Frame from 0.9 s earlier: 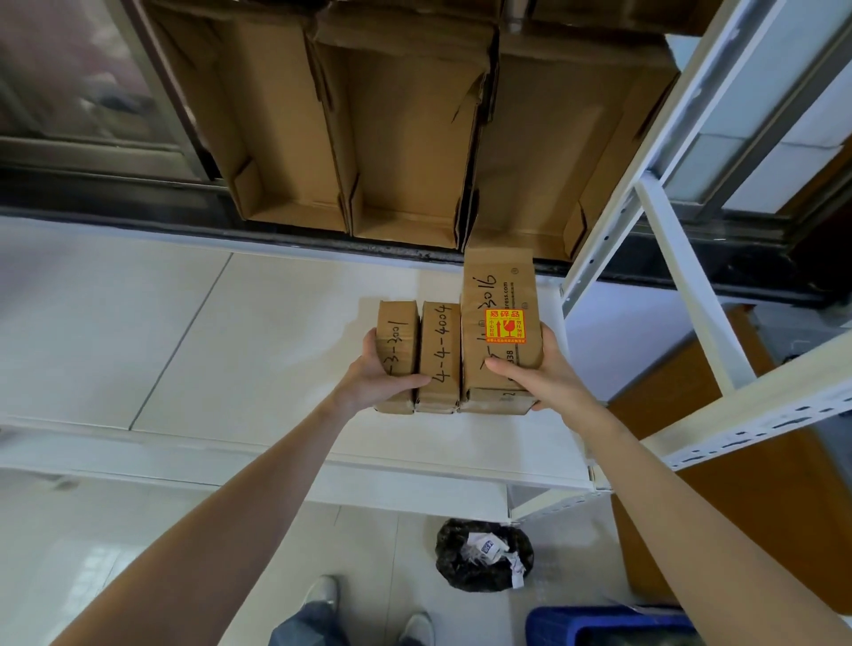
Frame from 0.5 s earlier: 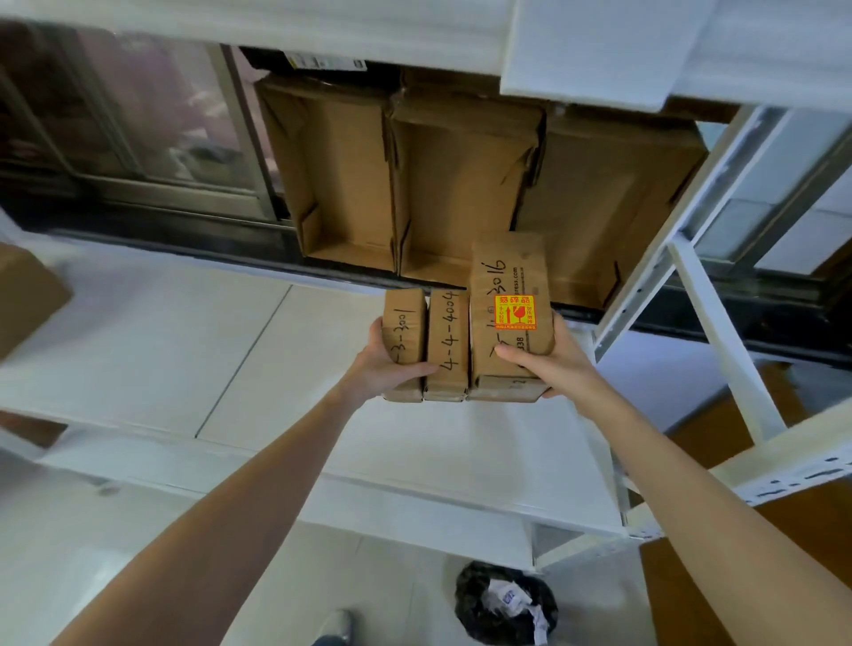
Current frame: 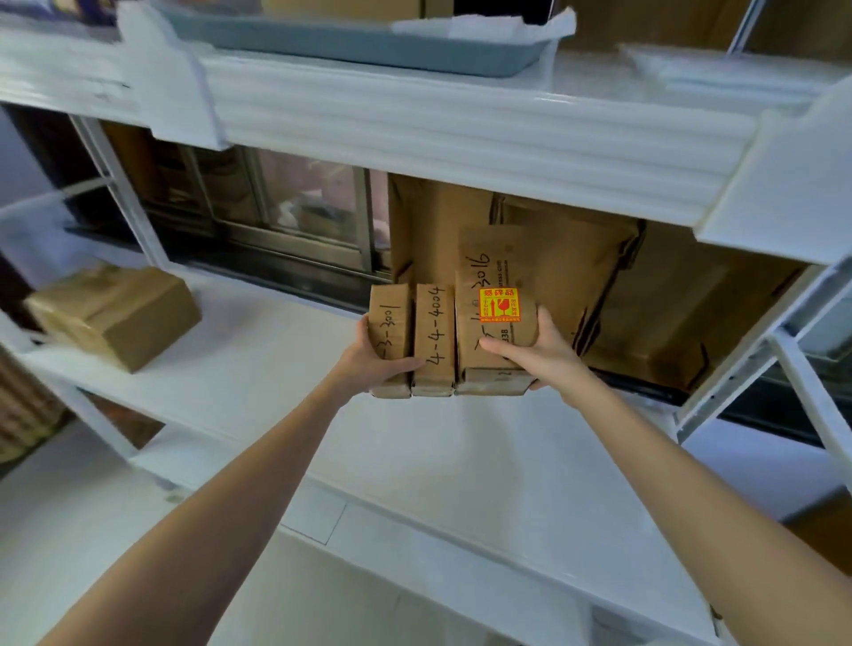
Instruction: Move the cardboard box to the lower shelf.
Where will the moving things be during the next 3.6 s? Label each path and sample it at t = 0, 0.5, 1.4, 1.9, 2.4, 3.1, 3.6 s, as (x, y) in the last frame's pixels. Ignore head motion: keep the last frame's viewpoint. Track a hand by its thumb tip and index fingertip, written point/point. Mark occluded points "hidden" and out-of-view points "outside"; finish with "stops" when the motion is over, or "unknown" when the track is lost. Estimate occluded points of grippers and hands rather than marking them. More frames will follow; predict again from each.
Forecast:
bunch of three numbered cardboard boxes: (455, 326) (266, 291) (206, 298) (206, 337) (206, 342) (187, 334) (184, 331)
left hand: (424, 361)/(379, 314) (237, 323)/(208, 280) (180, 319)/(168, 292) (180, 354)/(173, 329) (181, 348)/(174, 327) (178, 355)/(190, 327) (165, 342)/(181, 311)
right hand: (477, 338)/(520, 303) (276, 297)/(330, 271) (210, 295)/(258, 281) (203, 334)/(252, 328) (197, 345)/(248, 339) (185, 337)/(235, 332) (178, 328)/(245, 326)

